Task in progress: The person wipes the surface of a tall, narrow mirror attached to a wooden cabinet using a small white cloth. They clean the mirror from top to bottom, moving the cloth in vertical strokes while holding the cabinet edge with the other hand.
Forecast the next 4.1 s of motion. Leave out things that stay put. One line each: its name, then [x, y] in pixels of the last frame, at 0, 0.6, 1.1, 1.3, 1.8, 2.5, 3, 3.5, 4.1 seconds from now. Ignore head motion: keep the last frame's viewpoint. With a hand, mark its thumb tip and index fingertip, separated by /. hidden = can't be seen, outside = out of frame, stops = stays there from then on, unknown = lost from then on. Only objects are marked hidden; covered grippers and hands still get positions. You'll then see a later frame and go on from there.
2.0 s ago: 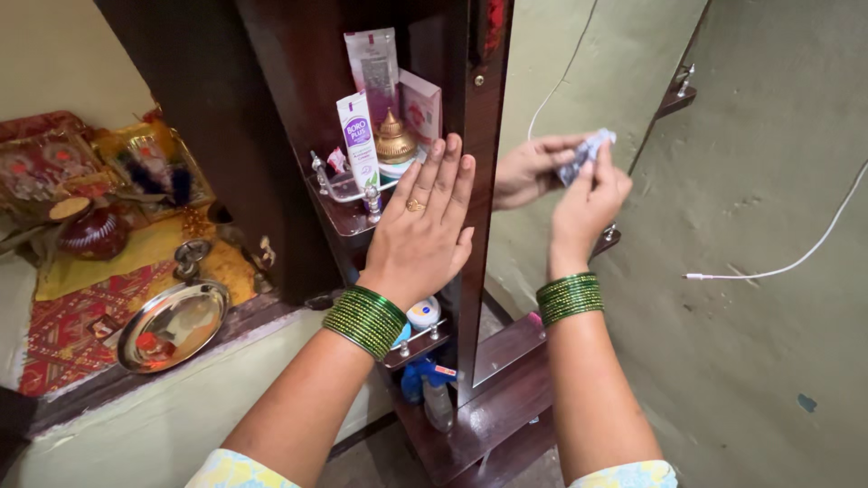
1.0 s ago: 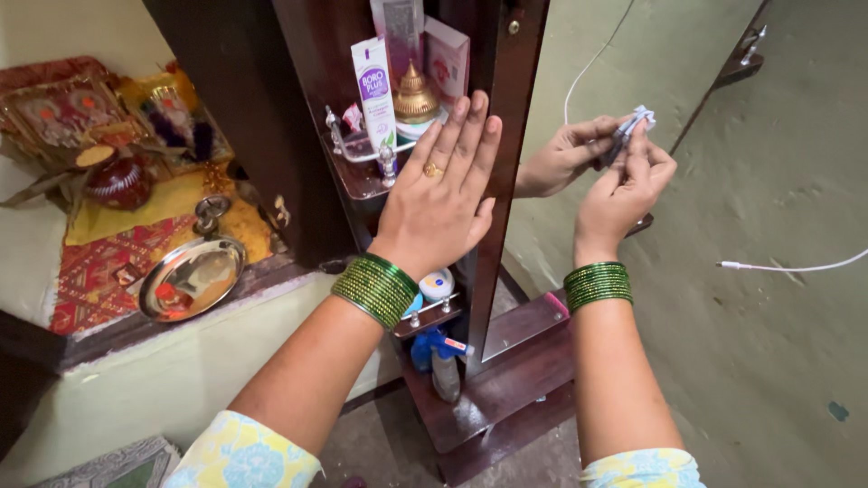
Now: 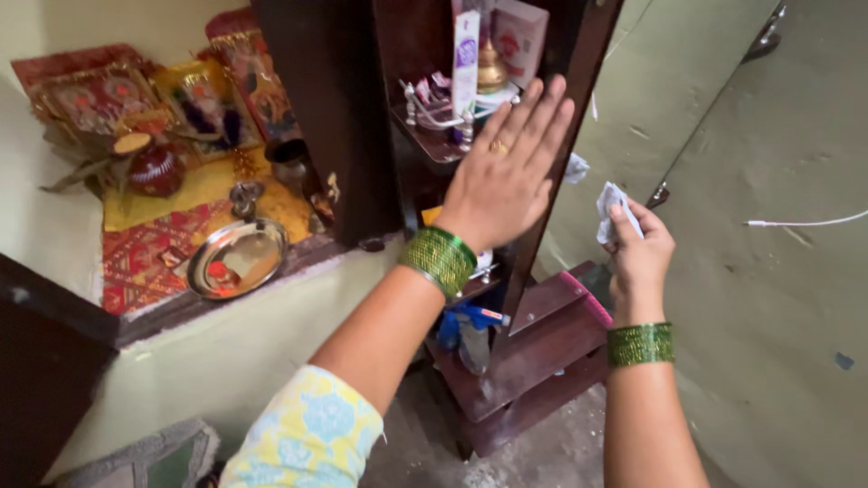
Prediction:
small white cloth: [613, 211] [563, 217] [598, 140] [604, 106] [571, 184] [618, 127] [579, 197] [612, 111] [591, 225]
left hand: [549, 185]/[566, 98] [456, 263]/[449, 210] [433, 240]/[419, 187] [445, 207]/[429, 150] [464, 177]/[449, 142] stops
right hand: [615, 207]/[615, 199] [569, 217]/[577, 201] [599, 155]/[606, 137] [599, 132]/[606, 112] [568, 203]/[570, 184] [616, 154]/[618, 130] [575, 215]/[573, 197] [599, 143]/[605, 114] [575, 252]/[589, 228]

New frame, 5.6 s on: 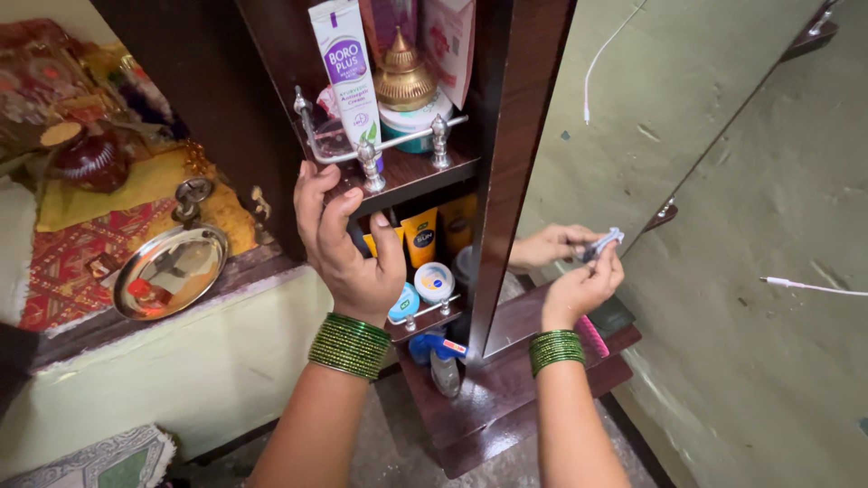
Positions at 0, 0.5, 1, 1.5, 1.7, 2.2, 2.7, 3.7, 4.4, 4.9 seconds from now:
small white cloth: [609, 243] [635, 222] [680, 89] [679, 172] [660, 202] [586, 281] [564, 217] [556, 298] [539, 251] [531, 304]
right hand: [593, 264]/[614, 238] [630, 228]/[637, 217] [660, 125]/[683, 89] [665, 189]/[686, 169] [652, 212]/[671, 197] [589, 279]/[590, 272] [550, 237]/[569, 214] [562, 294]/[561, 285] [525, 272]/[540, 251] [525, 313]/[540, 299]

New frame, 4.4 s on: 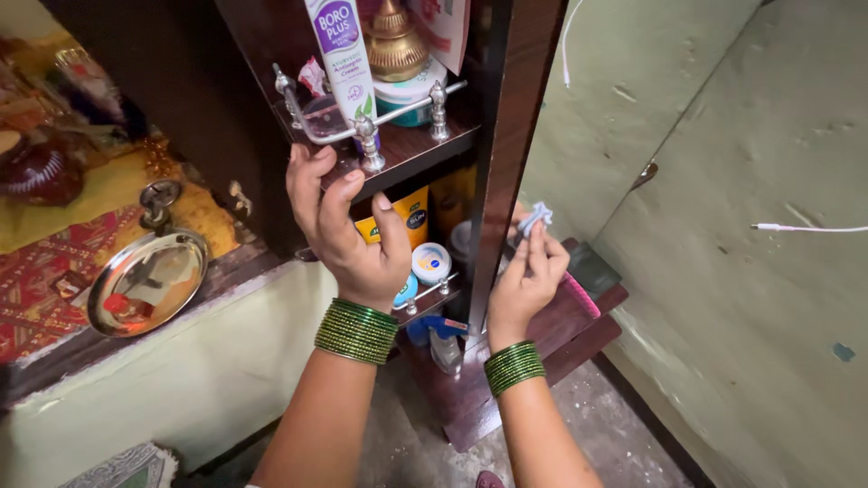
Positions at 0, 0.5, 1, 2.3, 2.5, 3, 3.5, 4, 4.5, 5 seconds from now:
small white cloth: [537, 220] [528, 275] [522, 265] [511, 309] [525, 308] [526, 323] [497, 356] [501, 350] [529, 340] [545, 280]
left hand: [379, 196]/[356, 173] [378, 194]/[356, 172] [377, 195]/[360, 164] [374, 192]/[357, 163] [375, 192]/[359, 156] [428, 308]/[415, 273] [489, 357]/[482, 352] [485, 347]/[480, 345] [486, 342]/[481, 329] [462, 313]/[466, 275]
right hand: [524, 242]/[538, 219] [522, 284]/[535, 269] [521, 267]/[526, 261] [519, 305]/[516, 299] [542, 305]/[533, 302] [536, 326]/[529, 311] [497, 358]/[497, 345] [495, 355]/[498, 338] [529, 338]/[536, 330] [545, 284]/[554, 288]

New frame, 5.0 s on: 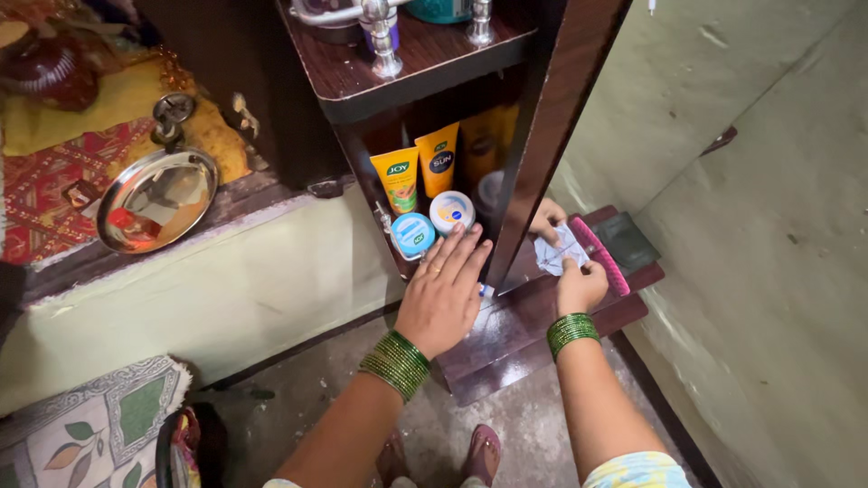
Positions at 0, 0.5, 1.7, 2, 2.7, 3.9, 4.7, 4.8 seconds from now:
small white cloth: [568, 253] [550, 247] [567, 253] [547, 253] [554, 249] [545, 245] [561, 243] [551, 242]
left hand: [476, 283]/[486, 242] [481, 279]/[492, 240] [487, 278]/[491, 238] [489, 280]/[491, 237] [491, 305]/[504, 275] [496, 313]/[512, 285] [492, 306]/[508, 278] [491, 298]/[508, 270]
right hand: [567, 258]/[577, 263] [547, 253]/[550, 249] [569, 251]/[570, 248] [551, 255]/[552, 252] [556, 251]/[559, 246] [548, 251]/[550, 247] [559, 247]/[565, 244] [550, 250]/[556, 247]

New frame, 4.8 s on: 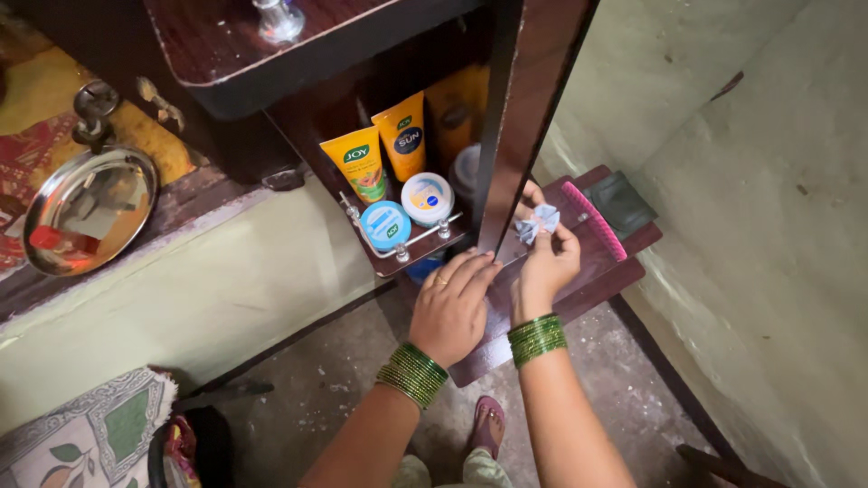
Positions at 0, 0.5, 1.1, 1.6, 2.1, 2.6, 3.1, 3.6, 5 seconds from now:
small white cloth: [544, 221] [561, 222] [554, 216] [594, 212] [635, 168] [602, 207] [648, 159] [622, 192] [561, 235]
left hand: [480, 297]/[496, 264] [485, 280]/[476, 265] [482, 265]/[466, 258] [484, 259]/[463, 258] [478, 253]/[459, 266] [479, 251]/[463, 258] [481, 253]/[463, 261] [481, 249]/[465, 252] [478, 250]/[461, 260]
right hand: [544, 229]/[550, 225] [562, 224]/[568, 221] [554, 224]/[560, 219] [591, 210]/[598, 207] [637, 176]/[642, 168] [605, 210]/[606, 203] [648, 166]/[652, 157] [622, 195]/[627, 190] [563, 237]/[566, 233]

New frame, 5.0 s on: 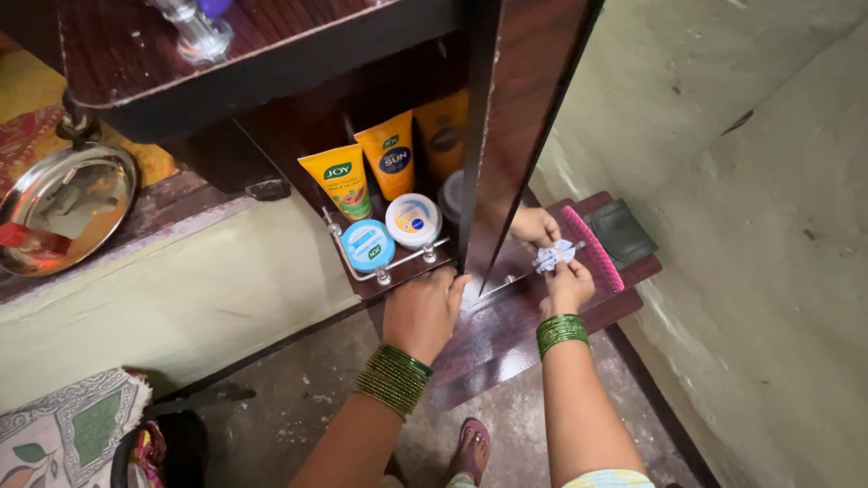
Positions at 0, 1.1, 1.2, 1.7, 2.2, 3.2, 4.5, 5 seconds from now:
small white cloth: [559, 255] [563, 294] [559, 307] [530, 325] [519, 319] [475, 306] [515, 282] [510, 288]
left hand: [468, 275]/[450, 283] [443, 295]/[434, 280] [434, 307]/[427, 290] [359, 361]/[362, 341] [370, 313]/[372, 281] [400, 278]/[386, 240] stops
right hand: [560, 258]/[564, 254] [577, 282]/[566, 280] [575, 298]/[561, 291] [530, 317]/[528, 315] [522, 315]/[517, 313] [486, 295]/[484, 297] [526, 275]/[524, 276] [530, 282]/[518, 277]

